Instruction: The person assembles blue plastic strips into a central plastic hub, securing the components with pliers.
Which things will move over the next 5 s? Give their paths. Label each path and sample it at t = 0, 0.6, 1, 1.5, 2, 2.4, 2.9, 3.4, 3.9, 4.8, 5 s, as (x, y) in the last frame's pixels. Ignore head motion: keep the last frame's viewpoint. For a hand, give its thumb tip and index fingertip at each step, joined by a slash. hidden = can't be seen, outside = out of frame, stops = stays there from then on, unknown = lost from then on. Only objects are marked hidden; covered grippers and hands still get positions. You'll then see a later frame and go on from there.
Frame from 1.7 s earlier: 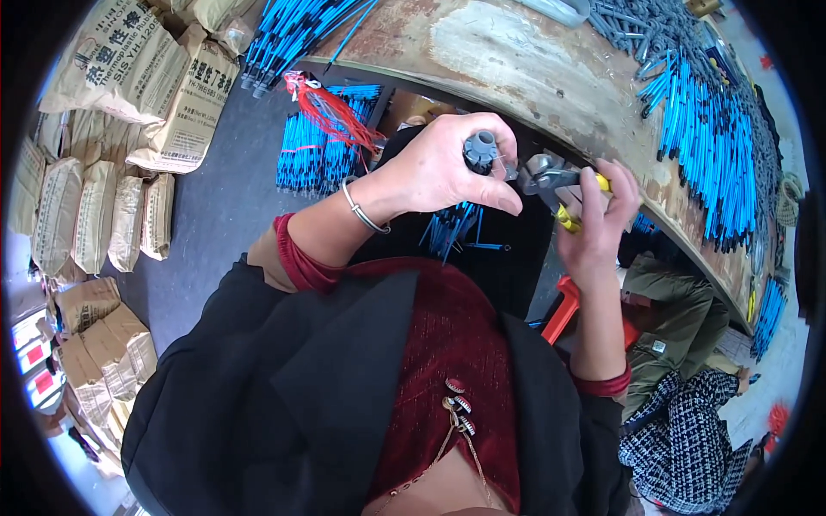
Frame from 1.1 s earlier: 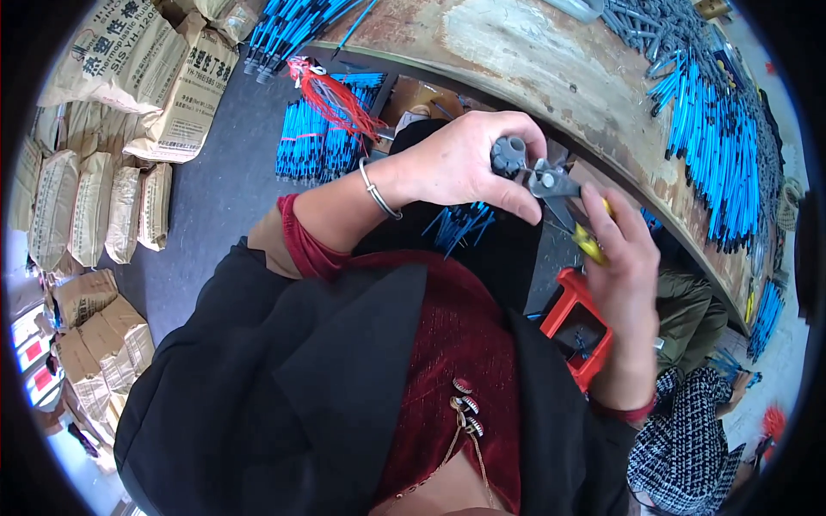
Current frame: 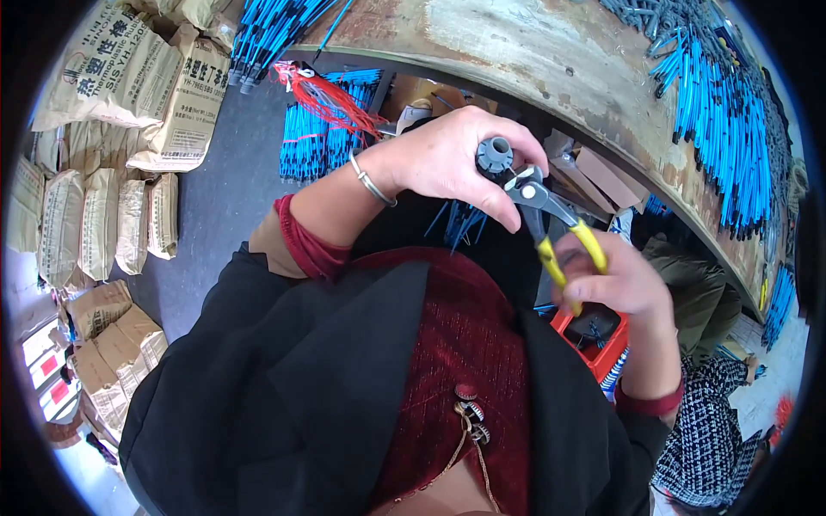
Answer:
yellow-handled pliers: (550, 227) (548, 255) (568, 220) (570, 225) (609, 186) (565, 196) (562, 143) (580, 139) (551, 119) (544, 181) (558, 221)
left hand: (511, 218)/(528, 175) (524, 238)/(533, 197) (533, 210)/(531, 178) (526, 212)/(522, 183) (524, 186)/(534, 137) (505, 205)/(525, 151) (506, 189)/(521, 154) (517, 202)/(540, 162) (509, 197)/(539, 134) (513, 187)/(515, 154) (507, 213)/(521, 179)
right hand: (572, 296)/(554, 248) (572, 324)/(524, 278) (581, 266)/(579, 198) (581, 271)/(577, 263) (555, 243)/(554, 208) (586, 208)/(613, 176) (512, 173)/(544, 142) (543, 182)/(571, 146) (520, 174)/(547, 121) (568, 195)/(576, 169) (582, 254)/(572, 206)

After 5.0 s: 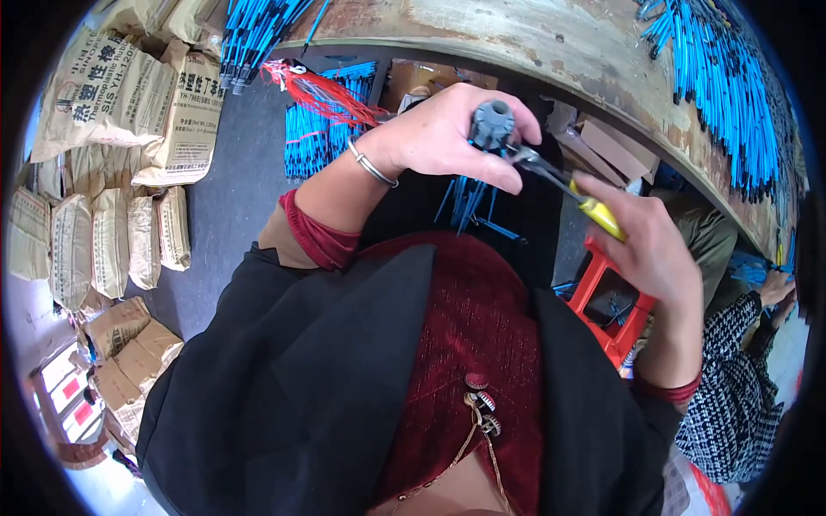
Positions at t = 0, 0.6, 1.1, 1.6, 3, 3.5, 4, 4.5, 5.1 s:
yellow-handled pliers: (569, 190) (551, 231) (557, 229) (567, 200) (563, 205) (543, 197) (540, 191) (558, 104) (640, 100)
blue strip bundle with gray hub: (481, 164) (486, 182) (489, 187) (489, 170) (475, 170) (467, 161) (463, 161) (446, 148) (464, 142)
left hand: (513, 183)/(525, 147) (510, 212)/(529, 174) (512, 214)/(530, 176) (530, 195)/(529, 160) (503, 188)/(507, 161) (494, 176)/(496, 147) (477, 178)/(488, 141) (469, 117)/(486, 88) (253, 55)/(280, 41)
right hand: (596, 224)/(582, 173) (575, 292)/(541, 224) (575, 288)/(549, 218) (591, 247)/(587, 171) (590, 250)/(588, 245) (552, 248)/(553, 242) (560, 232)/(555, 219) (575, 137)/(579, 130) (493, 271)/(494, 210)

